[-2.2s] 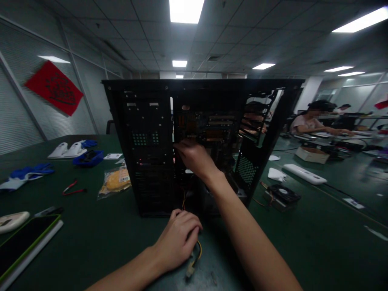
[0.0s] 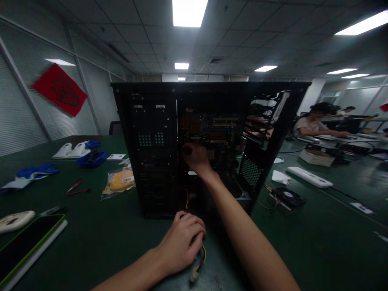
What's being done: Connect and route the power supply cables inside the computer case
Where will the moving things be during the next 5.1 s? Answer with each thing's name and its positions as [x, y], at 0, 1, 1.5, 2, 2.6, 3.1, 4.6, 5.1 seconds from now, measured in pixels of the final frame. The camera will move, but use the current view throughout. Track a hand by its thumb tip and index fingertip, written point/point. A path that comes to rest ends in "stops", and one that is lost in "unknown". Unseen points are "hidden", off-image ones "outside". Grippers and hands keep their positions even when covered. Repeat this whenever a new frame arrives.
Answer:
multicolored power supply cable bundle: [201, 247] [202, 246] [202, 247] [203, 247] [193, 228] [197, 241] [195, 208] [192, 205]
left hand: [201, 234]/[207, 240] [202, 233]/[207, 240] [202, 233]/[208, 240] [201, 233]/[208, 238] [195, 230]/[202, 211] [201, 237]/[208, 224] [189, 222]/[198, 203] [191, 226]/[203, 209]
right hand: [185, 152]/[181, 149] [181, 160]/[177, 154] [177, 157]/[175, 155] [179, 173]/[179, 171] [221, 173]/[227, 184] [204, 222]/[190, 205] [206, 183]/[201, 170] [192, 160]/[185, 155]

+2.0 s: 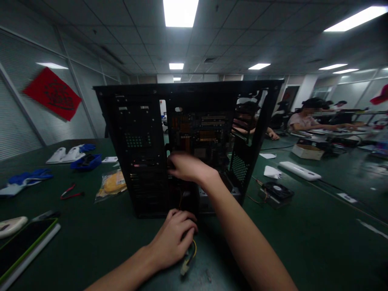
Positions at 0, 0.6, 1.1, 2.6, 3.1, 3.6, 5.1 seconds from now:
multicolored power supply cable bundle: [192, 242] [180, 225] [183, 237] [185, 206] [183, 203] [181, 199] [178, 201]
left hand: [191, 230]/[198, 234] [185, 227]/[191, 208] [190, 233]/[196, 220] [179, 220]/[187, 200] [182, 224]/[193, 207] [187, 232]/[196, 221] [187, 236]/[195, 231]
right hand: [169, 173]/[169, 171] [206, 170]/[213, 181] [188, 218]/[177, 202] [196, 181]/[191, 169] [183, 159]/[176, 155] [176, 159]/[175, 157] [176, 157]/[174, 156]

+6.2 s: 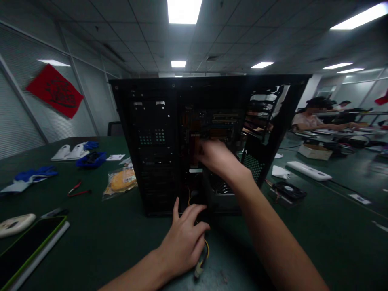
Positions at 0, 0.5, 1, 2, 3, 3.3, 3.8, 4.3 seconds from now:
right hand: [197, 156]/[196, 151] [186, 154]/[181, 154] [185, 151]/[178, 151] [184, 151]/[182, 146] [185, 150]/[182, 146] [184, 150]/[181, 147] [190, 147]/[185, 144] [178, 155]/[175, 152]

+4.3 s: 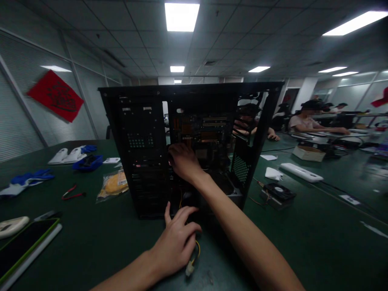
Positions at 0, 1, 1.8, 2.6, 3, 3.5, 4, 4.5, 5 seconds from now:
multicolored power supply cable bundle: [182, 201] [193, 230] [194, 233] [198, 233] [190, 232] [184, 229] [183, 223] [185, 227] [182, 229]
left hand: [190, 235]/[201, 235] [186, 239]/[191, 215] [190, 240]/[194, 234] [195, 244]/[200, 223] [181, 224]/[191, 239] [180, 227]/[186, 231] [176, 221]/[183, 211] [179, 223]/[187, 221] [175, 222]/[185, 216]
right hand: [170, 158]/[167, 156] [201, 204]/[194, 194] [195, 203]/[184, 191] [217, 202]/[206, 189] [202, 212]/[187, 197] [183, 209]/[178, 198] [188, 201]/[186, 185] [187, 208]/[177, 192] [187, 215]/[177, 193]

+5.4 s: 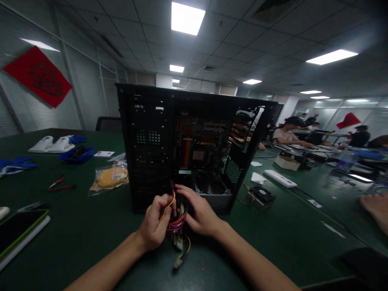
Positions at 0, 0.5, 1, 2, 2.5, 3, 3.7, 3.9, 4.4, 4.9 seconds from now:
multicolored power supply cable bundle: [176, 219] [181, 211] [182, 210] [180, 202] [176, 209] [178, 226] [179, 227] [180, 227] [180, 229] [181, 232]
left hand: [168, 209]/[170, 212] [171, 215]/[169, 227] [175, 222]/[177, 226] [181, 220]/[189, 217] [172, 205]/[181, 198] [181, 211]/[188, 192] [180, 217]/[186, 205] [180, 218]/[186, 207] [180, 219]/[185, 211] [181, 222]/[187, 214]
right hand: [182, 213]/[175, 193] [197, 193]/[189, 176] [201, 189]/[194, 174] [191, 169]/[187, 160] [179, 161]/[177, 159] [175, 161]/[175, 161] [171, 158]/[173, 160] stops

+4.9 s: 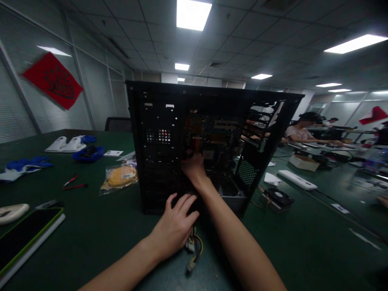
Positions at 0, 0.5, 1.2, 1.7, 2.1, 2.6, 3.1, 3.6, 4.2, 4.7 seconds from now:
multicolored power supply cable bundle: [192, 234] [192, 235] [193, 236] [193, 235] [193, 235] [193, 235] [194, 235] [194, 235] [189, 230] [184, 225]
left hand: [192, 224]/[198, 216] [191, 224]/[199, 215] [193, 226]/[200, 217] [193, 227]/[200, 218] [189, 227]/[201, 220] [188, 228]/[200, 221] [188, 227]/[200, 221] [189, 227]/[201, 221] [177, 223]/[194, 214] [118, 234]/[120, 223]
right hand: [180, 157]/[182, 157] [181, 158]/[182, 158] [181, 157]/[183, 156] [203, 163]/[197, 160] [188, 159]/[186, 161] [189, 153]/[183, 150] [186, 153]/[179, 152] [187, 151]/[183, 146] [186, 151]/[181, 149] [185, 150]/[180, 150]

